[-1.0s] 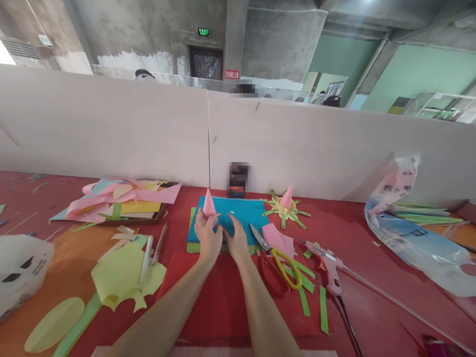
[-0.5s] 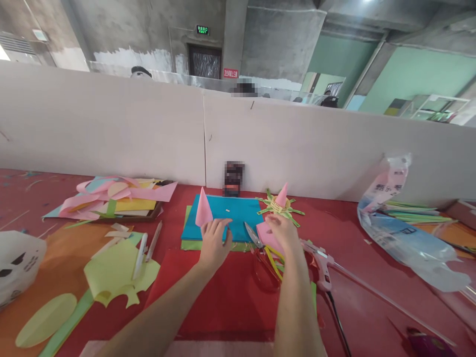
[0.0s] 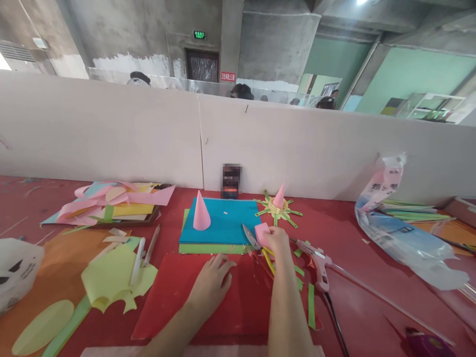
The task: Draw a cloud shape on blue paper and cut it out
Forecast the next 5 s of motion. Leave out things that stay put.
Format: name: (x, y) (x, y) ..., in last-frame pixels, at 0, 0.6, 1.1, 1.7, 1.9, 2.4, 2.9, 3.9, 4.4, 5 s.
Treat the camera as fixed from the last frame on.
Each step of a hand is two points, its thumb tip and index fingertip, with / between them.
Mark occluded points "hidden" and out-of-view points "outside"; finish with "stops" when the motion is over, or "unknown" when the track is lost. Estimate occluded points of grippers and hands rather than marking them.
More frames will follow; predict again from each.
pink paper scraps: (262, 234) (246, 213) (222, 234) (230, 233) (226, 240) (231, 241) (240, 263) (133, 247) (78, 239) (78, 239)
left hand: (226, 273)/(237, 266) (224, 258)/(231, 258) (218, 250)/(224, 270) (222, 252)/(225, 267) (222, 251)/(225, 265) (225, 252)/(223, 265) (220, 262)/(231, 253) unknown
right hand: (266, 232)/(264, 232) (256, 204)/(253, 210) (227, 218)/(227, 225) (246, 233)/(242, 240) (258, 247)/(254, 257) (256, 247)/(252, 257) (258, 243)/(246, 247) (249, 251)/(245, 247) (259, 251)/(257, 249) (263, 258)/(262, 251)

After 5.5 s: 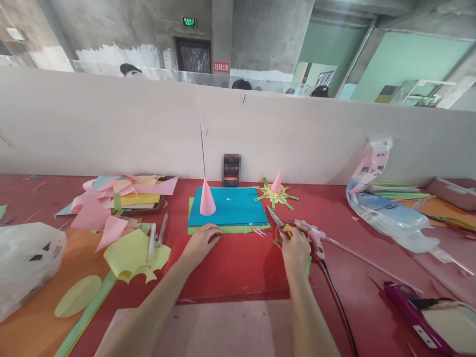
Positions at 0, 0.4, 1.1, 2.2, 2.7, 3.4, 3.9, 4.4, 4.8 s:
blue paper sheet: (228, 206) (228, 206) (228, 206) (226, 205) (225, 205) (218, 204) (222, 202) stops
stack of blue paper: hidden hidden hidden (252, 212) (252, 212) (244, 206) (247, 206) stops
left hand: (219, 236)/(223, 235) (216, 232)/(220, 228) (218, 234)/(220, 225) (216, 233)/(220, 226) (216, 233)/(221, 225) (212, 222)/(216, 225) (214, 226)/(214, 231) stops
right hand: (285, 233)/(284, 232) (245, 232)/(241, 224) (239, 223)/(235, 223) (246, 216)/(248, 210) (240, 217)/(236, 210) (228, 226)/(220, 228) (228, 226)/(225, 229) (225, 226)/(221, 216) (228, 228)/(228, 208)

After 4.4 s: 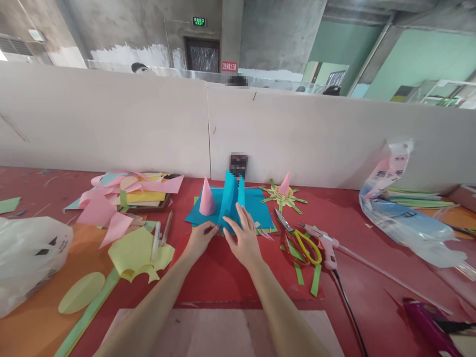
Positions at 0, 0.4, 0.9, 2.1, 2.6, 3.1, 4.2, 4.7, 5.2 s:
blue paper sheet: (228, 202) (228, 203) (233, 206) (226, 203) (237, 199) (248, 195) (261, 203) (251, 202) (241, 202)
left hand: (219, 225)/(218, 234) (218, 224)/(217, 233) (211, 220)/(216, 222) (210, 221)/(210, 212) (210, 221)/(209, 211) (212, 223)/(211, 215) (221, 227)/(226, 221) (207, 217)/(215, 213) (202, 216)/(208, 214)
right hand: (231, 228)/(226, 217) (233, 230)/(235, 210) (248, 222)/(244, 225) (247, 219)/(242, 218) unknown

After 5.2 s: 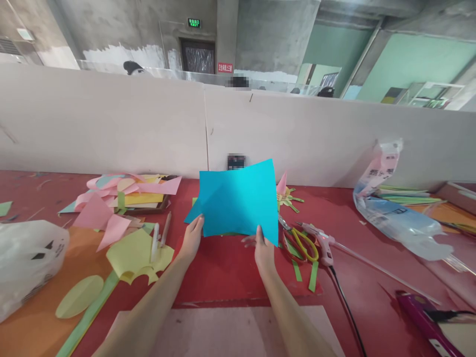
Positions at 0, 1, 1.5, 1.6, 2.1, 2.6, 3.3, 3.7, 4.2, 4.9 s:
blue paper sheet: (239, 202) (221, 221) (222, 224) (222, 224) (224, 218) (223, 215) (219, 212) (219, 214) (223, 214) (232, 223)
left hand: (202, 217)/(207, 215) (223, 235)/(223, 226) (224, 246)/(228, 229) (222, 239)/(227, 228) (222, 232)/(223, 232) (220, 230)/(221, 230) (217, 226)/(218, 223) (220, 229)/(218, 221) (214, 222)/(217, 219) (217, 226)/(221, 222)
right hand: (260, 228)/(246, 230) (250, 239)/(236, 224) (250, 242)/(236, 230) (250, 242)/(236, 230) (256, 233)/(262, 213) (245, 230)/(237, 232) (239, 233)/(242, 242) (241, 231)/(246, 242) (234, 237)/(235, 247) (235, 240)/(234, 243)

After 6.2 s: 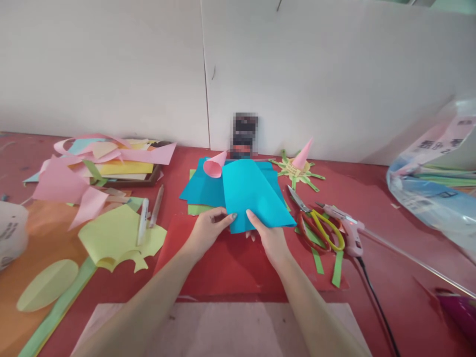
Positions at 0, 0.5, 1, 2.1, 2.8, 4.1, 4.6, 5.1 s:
blue paper sheet: (254, 195) (248, 188) (248, 186) (247, 186) (248, 187) (253, 185) stops
right hand: (248, 211)/(251, 228) (252, 210)/(255, 213) (253, 210)/(260, 199) (254, 210)/(255, 203) (255, 210)/(257, 202) (258, 209)/(260, 202) (258, 210)/(259, 203) (258, 210)/(258, 205)

